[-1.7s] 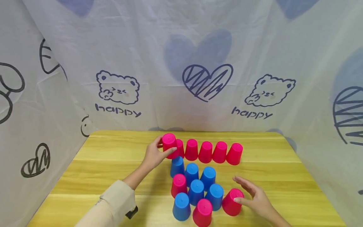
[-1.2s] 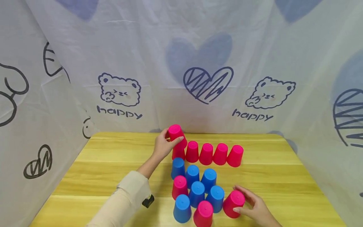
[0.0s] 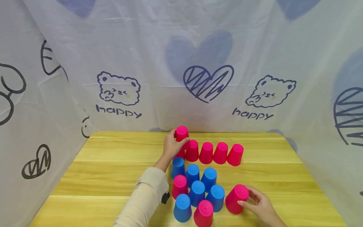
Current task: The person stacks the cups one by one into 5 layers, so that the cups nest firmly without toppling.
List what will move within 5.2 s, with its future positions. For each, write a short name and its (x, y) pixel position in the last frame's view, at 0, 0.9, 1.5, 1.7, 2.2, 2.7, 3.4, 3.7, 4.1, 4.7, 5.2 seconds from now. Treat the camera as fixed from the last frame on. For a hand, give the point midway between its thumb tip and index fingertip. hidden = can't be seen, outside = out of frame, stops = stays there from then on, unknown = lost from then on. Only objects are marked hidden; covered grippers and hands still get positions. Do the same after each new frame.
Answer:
pink plastic cup: (237, 199) (241, 163) (236, 154) (235, 152) (234, 150) (233, 145) (235, 141) stops
left hand: (182, 133) (181, 133) (183, 133) (185, 133) (185, 132) (185, 132) (184, 133) (183, 134) (181, 135) (174, 142) (170, 148)
right hand: (236, 189) (240, 158) (234, 149) (233, 147) (232, 144) (231, 139) (232, 135) (233, 135) (233, 135) (235, 135) (239, 138)

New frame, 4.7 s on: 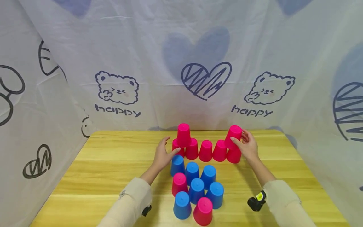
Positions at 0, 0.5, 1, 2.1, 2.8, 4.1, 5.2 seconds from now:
left hand: (174, 141) (169, 146) (168, 155) (175, 171) (178, 174) stops
right hand: (234, 132) (238, 135) (236, 142) (224, 165) (215, 182) (203, 200) (200, 199)

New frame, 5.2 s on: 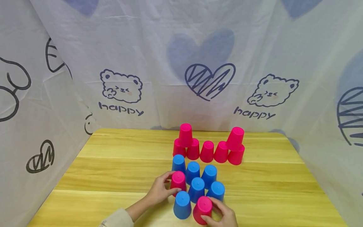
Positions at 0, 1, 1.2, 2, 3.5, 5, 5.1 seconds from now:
pink plastic cup: (178, 183) (171, 180) (170, 178) (172, 167) (194, 151) (204, 141) (204, 140)
pink plastic cup: (202, 210) (210, 205) (211, 202) (213, 183) (219, 150) (219, 139) (219, 139)
left hand: (179, 176) (172, 172) (171, 171) (172, 162) (195, 145) (202, 137) (202, 136)
right hand: (200, 199) (208, 194) (208, 191) (213, 175) (218, 144) (219, 134) (218, 134)

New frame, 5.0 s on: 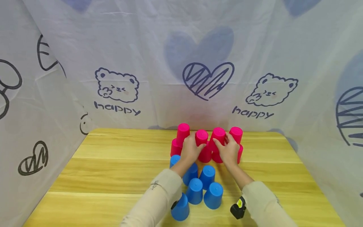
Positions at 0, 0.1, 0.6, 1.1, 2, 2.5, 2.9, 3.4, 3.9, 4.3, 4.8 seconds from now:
pink plastic cup: (202, 141) (202, 140) (201, 137) (201, 135) (201, 134) (201, 134) stops
left hand: (200, 137) (200, 137) (198, 133) (196, 132) (196, 130) (195, 131) (195, 132) (197, 135) (193, 143) (189, 145) (181, 151)
right hand: (217, 134) (216, 134) (216, 133) (216, 132) (216, 131) (216, 132) (216, 132) (219, 134) (217, 144) (215, 152) (209, 163)

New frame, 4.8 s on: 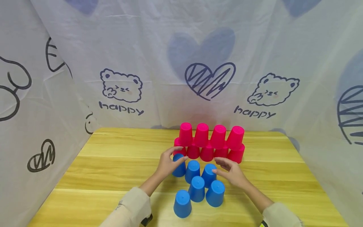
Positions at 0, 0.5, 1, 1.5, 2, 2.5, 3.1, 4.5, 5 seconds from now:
blue plastic cup: (179, 166) (179, 166) (179, 165) (178, 165) (178, 165) (178, 164) (178, 160) (182, 150) (185, 145)
blue plastic cup: (209, 175) (209, 175) (209, 174) (209, 174) (210, 171) (213, 168) (212, 163) (213, 154) (214, 150)
left hand: (184, 150) (181, 153) (178, 156) (179, 160) (179, 160) (178, 158) (178, 155) (182, 146) (184, 141)
right hand: (211, 162) (209, 167) (208, 168) (208, 169) (209, 167) (211, 163) (211, 158) (212, 150) (213, 146)

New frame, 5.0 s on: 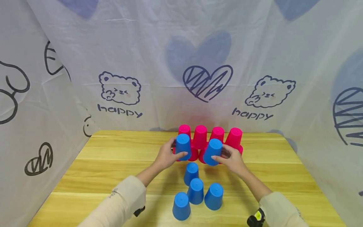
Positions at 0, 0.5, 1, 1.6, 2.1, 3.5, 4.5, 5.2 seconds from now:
blue plastic cup: (183, 147) (184, 139) (185, 131) (189, 123) (187, 120) (193, 120) stops
blue plastic cup: (213, 152) (213, 143) (211, 135) (215, 123) (213, 121) stops
left hand: (183, 143) (183, 137) (184, 128) (188, 121) (187, 118) (192, 117) (190, 117) (183, 114)
right hand: (212, 148) (211, 141) (211, 132) (214, 123) (210, 119) (211, 118) (209, 118) (212, 120)

